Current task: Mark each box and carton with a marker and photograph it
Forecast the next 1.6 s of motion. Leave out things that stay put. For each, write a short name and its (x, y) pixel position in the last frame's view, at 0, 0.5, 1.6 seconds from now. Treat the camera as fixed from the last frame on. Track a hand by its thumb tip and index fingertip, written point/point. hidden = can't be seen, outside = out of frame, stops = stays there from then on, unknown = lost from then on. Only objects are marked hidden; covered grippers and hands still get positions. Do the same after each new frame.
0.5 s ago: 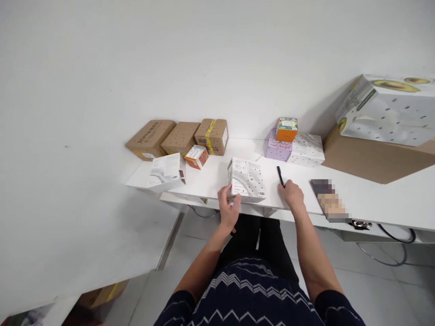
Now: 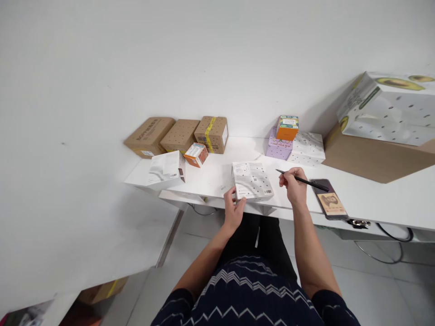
black marker pen: (302, 180) (270, 184) (273, 182)
right hand: (284, 174)/(288, 175) (256, 180)/(254, 180) (259, 176)/(257, 179)

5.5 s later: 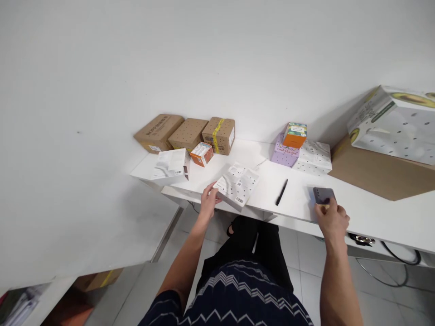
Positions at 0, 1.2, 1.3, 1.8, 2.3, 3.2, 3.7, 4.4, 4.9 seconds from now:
flat white speckled box: (237, 185) (213, 167) stops
black marker pen: (281, 192) (281, 192) (281, 192) (281, 192) (281, 192) (281, 192) (283, 185) (301, 194) (291, 181)
small orange box with colorful top: (295, 135) (286, 137) (280, 148) (256, 189) (259, 185) stops
left hand: (216, 189)/(216, 183) (242, 196)/(245, 194) (242, 196)/(246, 194) (244, 187)/(249, 186) (251, 195)/(250, 184) (248, 217)/(252, 218) (252, 243)/(253, 243) (251, 242)/(254, 239) (251, 243)/(253, 237)
right hand: (317, 204)/(330, 198) (286, 139)/(292, 136) (291, 148)/(285, 148) (260, 196)/(260, 191) (267, 200)/(265, 188) (274, 201)/(274, 194) (281, 193)/(281, 185) (296, 191)/(300, 191) (280, 174)/(283, 173)

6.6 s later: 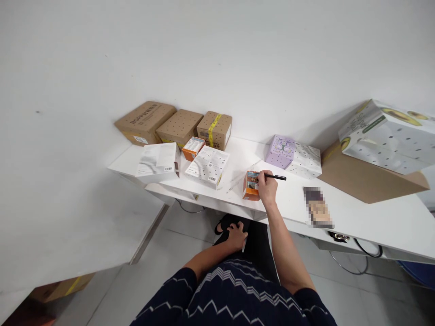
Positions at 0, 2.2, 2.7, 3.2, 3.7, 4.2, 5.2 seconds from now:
black marker pen: (273, 176) (287, 192) stops
smartphone with patterned case: (318, 207) (266, 206) (262, 201) (266, 202) (266, 202) (266, 202) (320, 206)
right hand: (261, 172)/(259, 174) (275, 198)/(253, 193) (272, 194)/(251, 188) (276, 195)/(254, 188) (277, 194)/(254, 188) (276, 195)/(255, 187) (310, 203)/(319, 200)

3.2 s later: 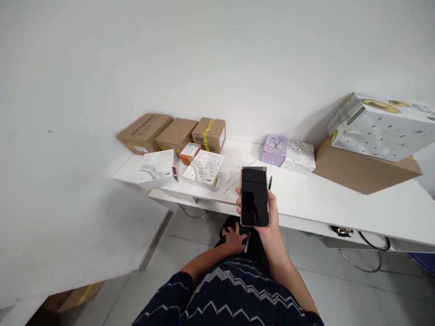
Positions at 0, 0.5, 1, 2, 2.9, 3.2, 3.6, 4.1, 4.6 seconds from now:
smartphone with patterned case: (254, 197) (254, 197) (255, 197) (315, 200) (318, 205) stops
small orange box with colorful top: hidden hidden hidden (249, 183) (191, 151) stops
purple patterned box: (274, 149) (274, 149) (274, 149) (274, 149) (275, 147) (275, 147) (248, 174) (245, 178) (248, 179)
left hand: (245, 246)/(246, 236) (246, 247)/(246, 236) (245, 247)/(246, 237) (258, 199)/(254, 183) (207, 164)/(200, 156) (224, 202)/(228, 196) (231, 194)/(233, 186) (235, 188)/(236, 181) (234, 198)/(234, 185)
right hand: (266, 190)/(245, 185) (266, 189)/(244, 185) (265, 190)/(246, 184) (305, 198)/(315, 194) (265, 156)/(278, 147) (261, 153)/(270, 149) (238, 187)/(244, 176) (255, 187)/(254, 183) (255, 195)/(257, 190)

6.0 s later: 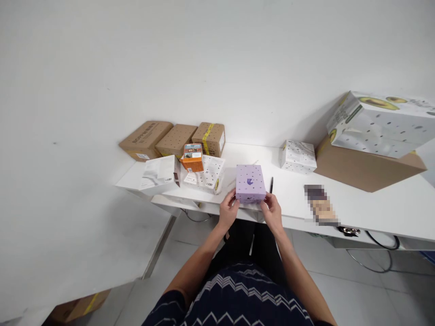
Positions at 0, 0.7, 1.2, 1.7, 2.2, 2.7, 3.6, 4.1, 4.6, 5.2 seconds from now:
black marker pen: (271, 186) (271, 186) (273, 185) (291, 178) (261, 171) (262, 173) (259, 170) (268, 170) (274, 184) (270, 185)
left hand: (239, 199)/(237, 188) (237, 190)/(237, 187) (242, 194)/(240, 189) (263, 190)/(259, 198) (265, 192)/(255, 193) (267, 189)/(253, 195) (268, 191)/(255, 197) (270, 192)/(256, 196) (272, 194)/(256, 196) (269, 195)/(258, 200)
right hand: (261, 200)/(261, 192) (266, 201)/(264, 197) (270, 194)/(267, 188) (286, 179)/(289, 173) (255, 166)/(254, 166) (253, 169)/(251, 169) (251, 169)/(251, 172) (260, 166)/(259, 168) (275, 188)/(274, 177) (300, 191)/(313, 186)

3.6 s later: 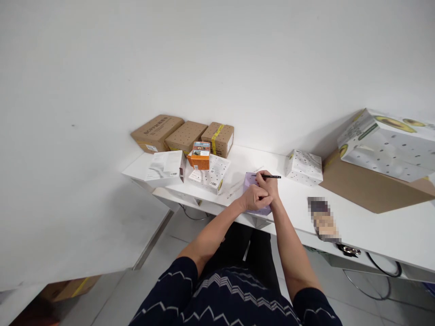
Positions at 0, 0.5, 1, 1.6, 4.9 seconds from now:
black marker pen: (267, 176) (275, 177) (278, 191) (274, 192) hidden
smartphone with patterned case: (324, 218) (324, 218) (324, 218) (322, 216) (290, 196)
left hand: (272, 198)/(258, 202) (274, 199)/(258, 202) (275, 201)/(259, 202) (272, 202)/(260, 206) (273, 192)/(266, 191)
right hand: (257, 174)/(256, 177) (267, 171)/(265, 174) (278, 196)/(277, 185) (303, 202)/(316, 199) (303, 192)/(282, 181)

